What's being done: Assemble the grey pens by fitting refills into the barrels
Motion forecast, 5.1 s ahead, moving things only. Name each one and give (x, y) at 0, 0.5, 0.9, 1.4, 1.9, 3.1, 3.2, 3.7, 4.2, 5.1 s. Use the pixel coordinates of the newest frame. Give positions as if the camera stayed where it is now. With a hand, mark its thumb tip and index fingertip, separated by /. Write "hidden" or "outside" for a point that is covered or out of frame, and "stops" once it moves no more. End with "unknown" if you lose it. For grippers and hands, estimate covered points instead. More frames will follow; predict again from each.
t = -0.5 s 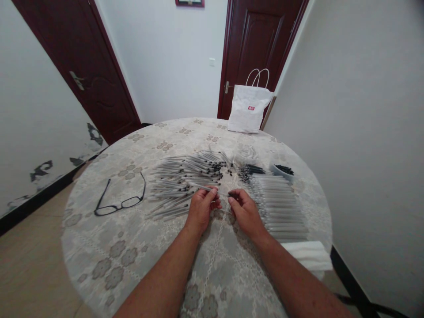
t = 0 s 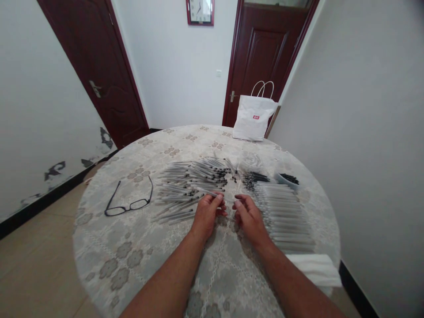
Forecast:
grey translucent pen: (225, 195) (222, 199) (222, 197) (218, 194) (222, 198) (221, 197) (223, 198) (231, 207) (232, 207) (221, 198)
black pen refill: hidden hidden hidden hidden (236, 207) (262, 176) (259, 174) hidden hidden hidden
left hand: (223, 196)/(222, 196) (223, 194)/(221, 195) (219, 191)/(215, 194) (220, 192)/(217, 194) (226, 197)/(225, 197) (230, 200)/(230, 206) (230, 201)/(231, 208) (235, 209)/(234, 219) (233, 204)/(234, 218) (222, 196)/(225, 195)
right hand: (237, 202)/(234, 199) (234, 203)/(233, 201) (237, 204)/(233, 203) (299, 170)/(301, 162) (239, 210)/(237, 210) (278, 177)/(275, 178) (271, 177)/(269, 178) (230, 197)/(231, 201) (232, 199)/(233, 209) (261, 170)/(259, 167)

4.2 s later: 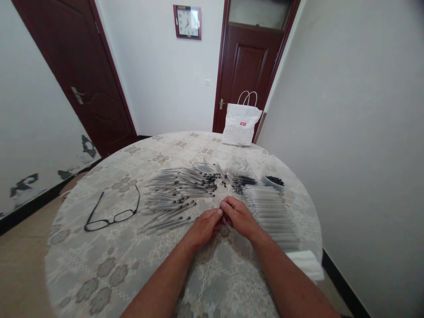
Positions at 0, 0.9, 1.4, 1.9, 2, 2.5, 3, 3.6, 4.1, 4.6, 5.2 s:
grey translucent pen: (221, 212) (210, 203) (217, 207) (264, 191) (264, 188) (262, 188) hidden hidden hidden hidden hidden
grey translucent pen: hidden hidden hidden hidden hidden hidden (176, 228) (166, 233) (188, 224) (207, 201) (206, 193)
left hand: (222, 209)/(223, 223) (212, 201)/(215, 200) (214, 203)/(214, 203) (214, 204)/(214, 210) (214, 204)/(215, 210) (217, 207)/(217, 211) (237, 274)/(244, 275) (236, 295)/(244, 296) (234, 295)/(246, 293) (228, 230)/(226, 235) (213, 207)/(213, 209)
right hand: (221, 204)/(222, 213) (248, 174)/(246, 171) (225, 216)/(222, 212) (271, 196)/(268, 193) (275, 191)/(272, 189) (277, 190)/(272, 188) (212, 219)/(205, 219) (178, 233)/(172, 226) (203, 222)/(201, 218) (218, 204)/(217, 203) (216, 205)/(211, 203)

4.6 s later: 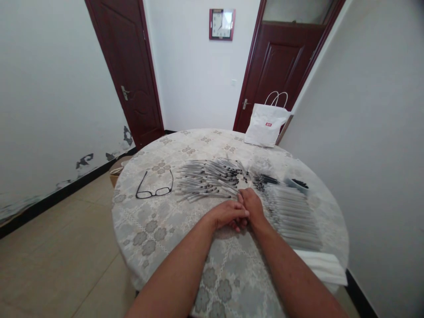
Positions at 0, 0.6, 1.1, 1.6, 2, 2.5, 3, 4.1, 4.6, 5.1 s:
grey translucent pen: (230, 190) (231, 181) (230, 185) (232, 184) (232, 182) (228, 181) (229, 184) (228, 184) (222, 182) (220, 180)
left hand: (251, 215)/(248, 220) (236, 195)/(235, 197) (227, 180)/(225, 182) (231, 181)/(228, 183) (229, 179)/(227, 181) (229, 180)/(227, 184) (229, 181)/(227, 184) (228, 180)/(226, 183) (224, 179)/(223, 183) (220, 177)/(219, 181)
right hand: (240, 195)/(238, 194) (238, 194)/(234, 192) (245, 190)/(239, 192) (245, 188)/(242, 199) (245, 190)/(242, 191) (242, 191)/(241, 189) (245, 189)/(241, 198) (241, 192)/(241, 188) (240, 194)/(240, 191) (247, 201)/(242, 201)

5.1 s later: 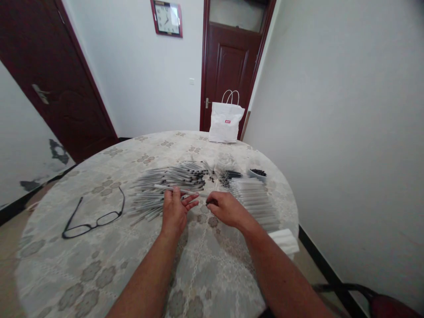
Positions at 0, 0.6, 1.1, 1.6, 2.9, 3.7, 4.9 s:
grey translucent pen: (177, 191) (181, 190) (190, 192) (182, 190) (202, 197) hidden (206, 202)
left hand: (178, 187)/(178, 191) (185, 188)/(186, 193) (195, 190)/(194, 194) (185, 188)/(186, 191) (204, 200)/(207, 208) unknown
right hand: (210, 206)/(206, 207) (237, 177)/(234, 173) (208, 204)/(206, 204) (213, 208)/(212, 208) (205, 192)/(203, 190) (213, 190)/(212, 195) (215, 211)/(213, 209)

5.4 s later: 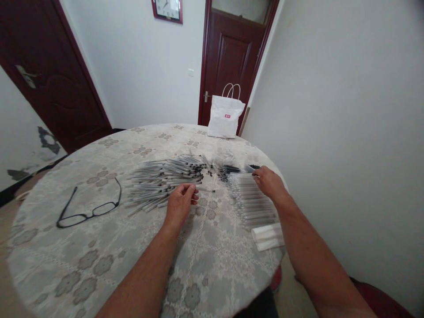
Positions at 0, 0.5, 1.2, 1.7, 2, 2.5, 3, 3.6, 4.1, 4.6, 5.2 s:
grey translucent pen: (201, 189) (197, 188) (194, 190) (198, 186) (194, 190) (195, 189) (191, 187) (193, 185) (191, 188) (194, 193) (193, 193)
left hand: (195, 185)/(196, 189) (185, 183)/(186, 186) (179, 185)/(180, 187) (196, 185)/(196, 190) (191, 184)/(191, 189) (190, 184)/(190, 188) (188, 184)/(188, 189) (188, 183)/(188, 188) (187, 184)/(188, 189) (190, 185)/(191, 189) (190, 186)/(192, 190)
right hand: (255, 176)/(253, 176) (245, 178)/(242, 177) (213, 195)/(210, 194) (203, 193)/(198, 190) (199, 192)/(198, 189) (205, 186)/(203, 197) (203, 192)/(200, 190) (203, 190)/(202, 189) (204, 190)/(201, 197) (205, 190)/(204, 199) (202, 193)/(204, 196)

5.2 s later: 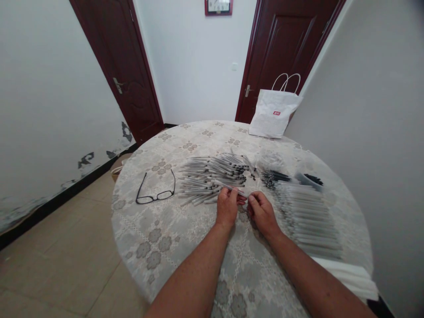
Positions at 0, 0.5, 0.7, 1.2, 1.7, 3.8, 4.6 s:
left hand: (238, 187)/(238, 192) (236, 188)/(236, 192) (236, 188)/(236, 191) (235, 188)/(234, 191) (237, 188)/(235, 191) (236, 187)/(233, 190) (230, 184)/(228, 188)

